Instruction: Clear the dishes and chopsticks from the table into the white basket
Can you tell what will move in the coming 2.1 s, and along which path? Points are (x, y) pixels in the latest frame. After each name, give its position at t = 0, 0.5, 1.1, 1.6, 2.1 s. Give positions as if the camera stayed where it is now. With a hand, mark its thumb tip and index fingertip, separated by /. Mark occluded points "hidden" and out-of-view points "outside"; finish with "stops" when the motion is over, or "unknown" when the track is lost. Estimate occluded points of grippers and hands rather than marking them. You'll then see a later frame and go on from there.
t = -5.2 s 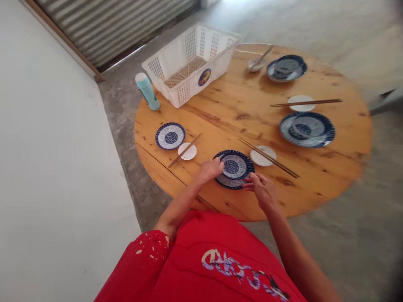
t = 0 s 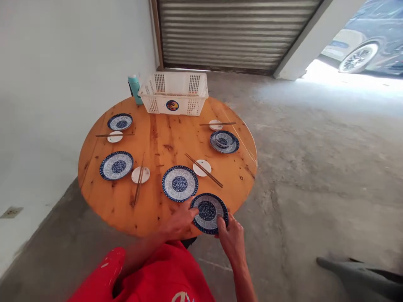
small blue patterned bowl: (208, 212) (235, 165) (235, 129) (228, 136) (226, 138)
right hand: (220, 216)/(218, 222) (244, 164)/(242, 172) (242, 132)/(243, 136) (234, 135)/(233, 137) (233, 137)/(231, 139)

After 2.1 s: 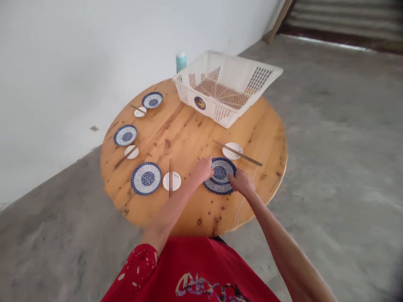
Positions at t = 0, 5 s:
small blue patterned bowl: (221, 171) (197, 88)
left hand: (211, 168)/(211, 160) (206, 85)/(199, 88)
right hand: (231, 175)/(229, 175) (205, 87)/(207, 91)

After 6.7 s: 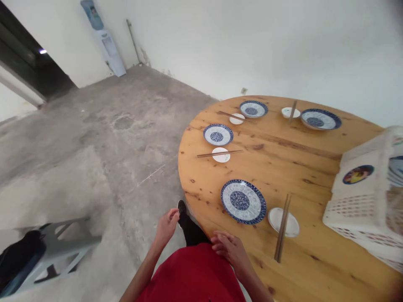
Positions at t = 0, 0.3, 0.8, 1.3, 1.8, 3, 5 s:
blue and white patterned plate: (320, 119) (320, 119) (320, 119) (320, 119) (320, 119) (320, 119) (347, 111)
left hand: (178, 213)/(181, 212) (181, 176)/(184, 176) (158, 156)/(158, 161) (158, 129)/(160, 132) (175, 111)/(175, 116) (217, 83)/(216, 88) (338, 101)/(332, 99)
right hand: (215, 231)/(214, 233) (199, 190)/(197, 196) (179, 147)/(179, 155) (166, 123)/(168, 130) (181, 105)/(181, 109) (220, 84)/(218, 91) (228, 96)/(226, 101)

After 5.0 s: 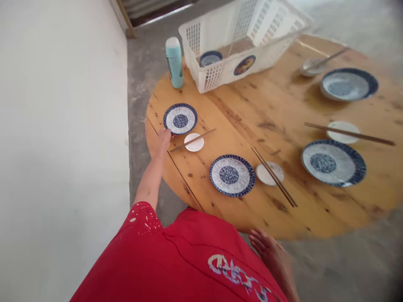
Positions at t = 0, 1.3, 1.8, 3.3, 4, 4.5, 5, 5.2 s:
blue and white patterned plate: (180, 119) (231, 177) (230, 176) (387, 240) (337, 171) (321, 171) (326, 173) (335, 180)
left hand: (176, 128)/(177, 132) (214, 175)/(212, 181) (214, 171)/(210, 175) (394, 239)/(374, 250) (328, 172)/(321, 180) (317, 174)/(308, 177) unknown
right hand: (265, 244)/(258, 239) (265, 223)/(260, 220) (256, 193)/(250, 196) outside (397, 176)/(401, 185) (370, 175)/(376, 181) (387, 170)/(391, 178) outside

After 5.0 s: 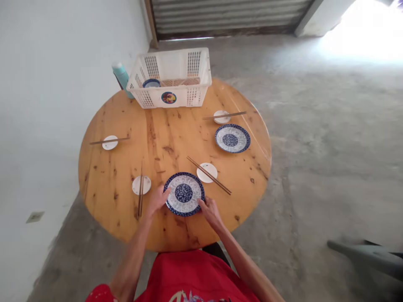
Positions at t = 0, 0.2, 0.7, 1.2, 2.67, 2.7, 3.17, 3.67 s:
blue and white patterned plate: (184, 194) (184, 201) (255, 216) (283, 197) (233, 142) (233, 142) (232, 144) (245, 131)
right hand: (199, 199)/(202, 207) (202, 207)/(205, 214) (292, 237)/(287, 245) (316, 209)/(312, 218) (251, 134)/(250, 135) (251, 134)/(250, 136) (252, 133)/(247, 137) (267, 112)/(264, 115)

